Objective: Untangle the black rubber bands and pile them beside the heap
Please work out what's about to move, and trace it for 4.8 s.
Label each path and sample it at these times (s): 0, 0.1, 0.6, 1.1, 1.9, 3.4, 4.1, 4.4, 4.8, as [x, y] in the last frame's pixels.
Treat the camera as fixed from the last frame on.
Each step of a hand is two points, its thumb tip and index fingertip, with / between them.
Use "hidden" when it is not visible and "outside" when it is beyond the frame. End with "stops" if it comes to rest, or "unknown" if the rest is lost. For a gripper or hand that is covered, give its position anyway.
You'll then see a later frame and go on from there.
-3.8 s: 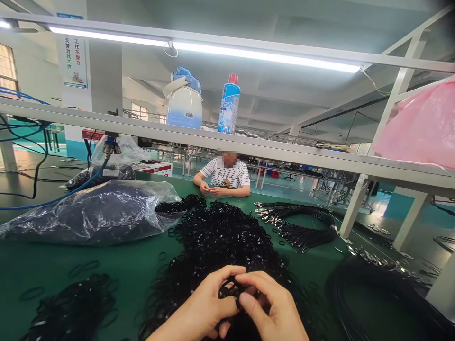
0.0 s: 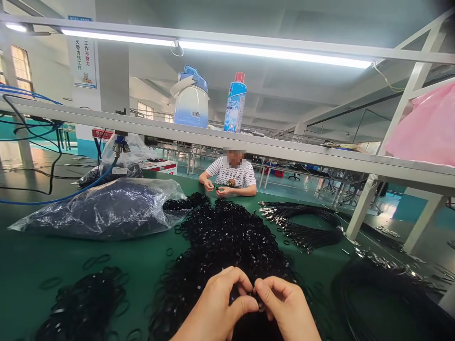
bunch of black rubber bands: [238, 295] [238, 299] [226, 284] [230, 291] [229, 293] [224, 288] [231, 295] [235, 300] [223, 283]
black rubber band: [255, 293] [254, 295] [258, 283] [253, 288] [254, 288] [248, 289] [248, 288] [247, 289] hidden
left hand: [253, 295]/[251, 297] [254, 298]/[251, 306] [240, 281]/[240, 279] [250, 285]/[250, 292] [254, 295]/[246, 295] [247, 281]/[242, 295] [244, 290]/[250, 298] [240, 295]/[247, 303] [237, 283]/[237, 288]
right hand: [254, 279]/[254, 300] [252, 282]/[251, 300] [259, 285]/[254, 281] [254, 294]/[251, 272] [258, 284]/[258, 277] [251, 291]/[253, 280] [250, 295]/[249, 274] [252, 293]/[249, 274] [277, 286]/[267, 286]

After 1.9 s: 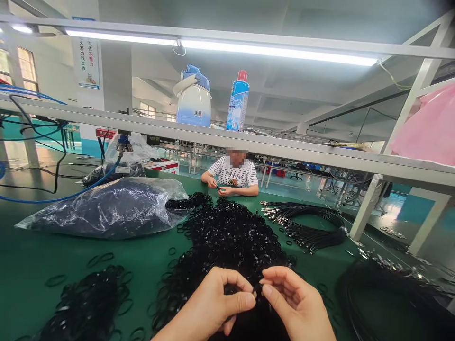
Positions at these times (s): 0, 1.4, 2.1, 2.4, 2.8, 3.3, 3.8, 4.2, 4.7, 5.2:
bunch of black rubber bands: [233, 293] [228, 287] [235, 294] [238, 300] [227, 282] [226, 301] [230, 297] [233, 290] [222, 269] [233, 287]
black rubber band: hidden hidden hidden hidden hidden hidden [259, 287] [256, 292] [273, 278] [261, 287]
left hand: [258, 295]/[250, 295] [251, 280]/[246, 295] [248, 290]/[254, 298] [243, 295]/[251, 303] [241, 282]/[241, 288] [234, 256]/[244, 270] [249, 270]/[251, 282] [253, 284]/[256, 282] [237, 261]/[237, 269] [253, 286]/[255, 274]
right hand: [263, 284]/[262, 277] [255, 291]/[257, 280] [254, 295]/[253, 274] [256, 293]/[252, 273] [281, 286]/[271, 286] [257, 290]/[249, 283] [259, 282]/[258, 285] [252, 288]/[252, 290] [272, 273]/[272, 275] [264, 282]/[262, 280]

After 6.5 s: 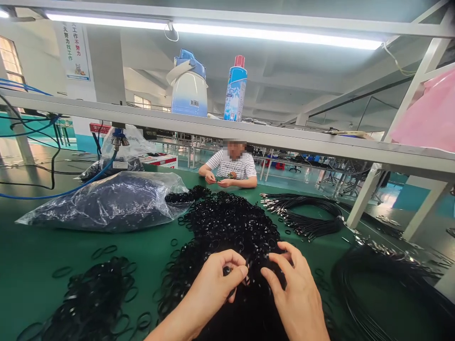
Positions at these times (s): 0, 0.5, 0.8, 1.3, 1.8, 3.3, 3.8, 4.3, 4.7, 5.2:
bunch of black rubber bands: [230, 273] [232, 276] [227, 272] [233, 290] [234, 281] [244, 279] [238, 278] [237, 275] [240, 281] [242, 282]
left hand: [250, 267]/[248, 274] [251, 270]/[252, 277] [244, 269]/[245, 276] [240, 251]/[248, 267] [258, 280]/[253, 284] [253, 267]/[255, 281] [250, 261]/[251, 270] [246, 262]/[247, 271] [251, 272]/[252, 281] [251, 271]/[254, 286]
right hand: [269, 267]/[268, 262] [257, 279]/[256, 284] [271, 271]/[271, 283] [243, 290]/[243, 287] [259, 274]/[252, 265] [257, 276]/[250, 264] [264, 270]/[254, 264] [275, 265]/[271, 263] [259, 273]/[256, 282] [255, 280]/[250, 273]

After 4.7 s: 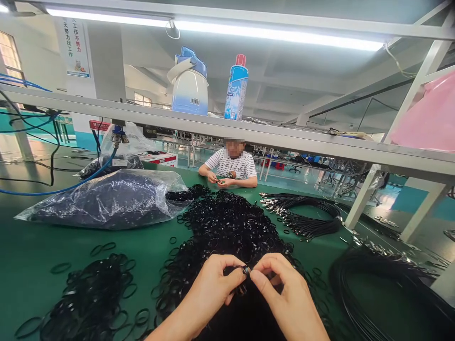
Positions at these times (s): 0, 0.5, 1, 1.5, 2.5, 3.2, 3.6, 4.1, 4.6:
bunch of black rubber bands: [238, 278] [239, 280] [240, 280] [239, 281] [238, 280] [231, 280] [229, 278] [227, 281] [239, 294]
left hand: [249, 270]/[250, 279] [249, 269]/[251, 284] [251, 266]/[251, 282] [251, 277]/[255, 276] [254, 271]/[253, 281] [246, 252]/[244, 270] [244, 253]/[245, 267] [236, 241]/[246, 265] [245, 252]/[254, 275]
right hand: [257, 271]/[254, 279] [252, 278]/[248, 271] [252, 280]/[243, 272] [255, 274]/[251, 283] [258, 269]/[256, 284] [256, 273]/[254, 283] [277, 263]/[267, 255] [267, 265]/[267, 274] [245, 284]/[242, 288]

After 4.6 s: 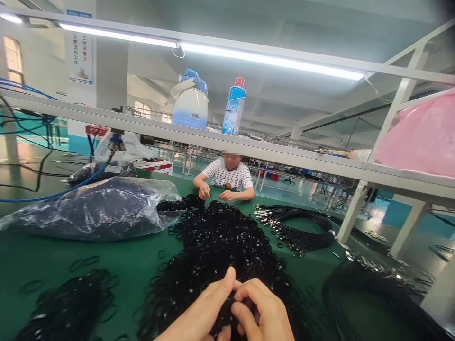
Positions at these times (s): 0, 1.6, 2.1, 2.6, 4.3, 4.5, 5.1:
bunch of black rubber bands: [227, 315] [217, 294] [225, 298] [219, 291] [225, 288] [227, 291] [221, 285]
left hand: [235, 268]/[243, 294] [238, 280]/[230, 293] [236, 270]/[236, 291] [237, 287]/[235, 284] [235, 269]/[234, 282] [238, 274]/[236, 284] [235, 274]/[232, 281]
right hand: [234, 304]/[231, 308] [254, 280]/[256, 291] [239, 297]/[238, 294] unknown

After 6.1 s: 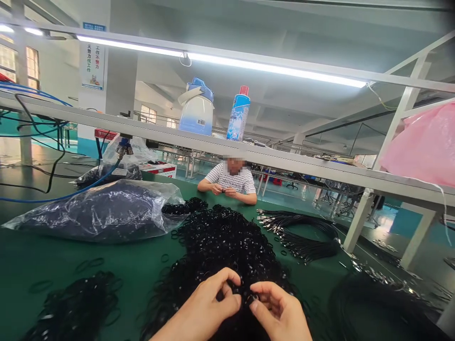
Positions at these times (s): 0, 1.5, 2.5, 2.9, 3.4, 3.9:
black rubber band: [253, 298] [269, 289] [259, 295] [263, 307] [266, 307] hidden
left hand: [237, 300]/[242, 293] [241, 282]/[238, 287] [246, 286]/[240, 295] [242, 293]/[240, 299] [236, 298]/[242, 295] [228, 294]/[232, 299]
right hand: [248, 301]/[249, 292] [258, 291]/[263, 283] [254, 292]/[254, 282] [241, 300]/[244, 306] [246, 298]/[247, 307] [261, 290]/[259, 297]

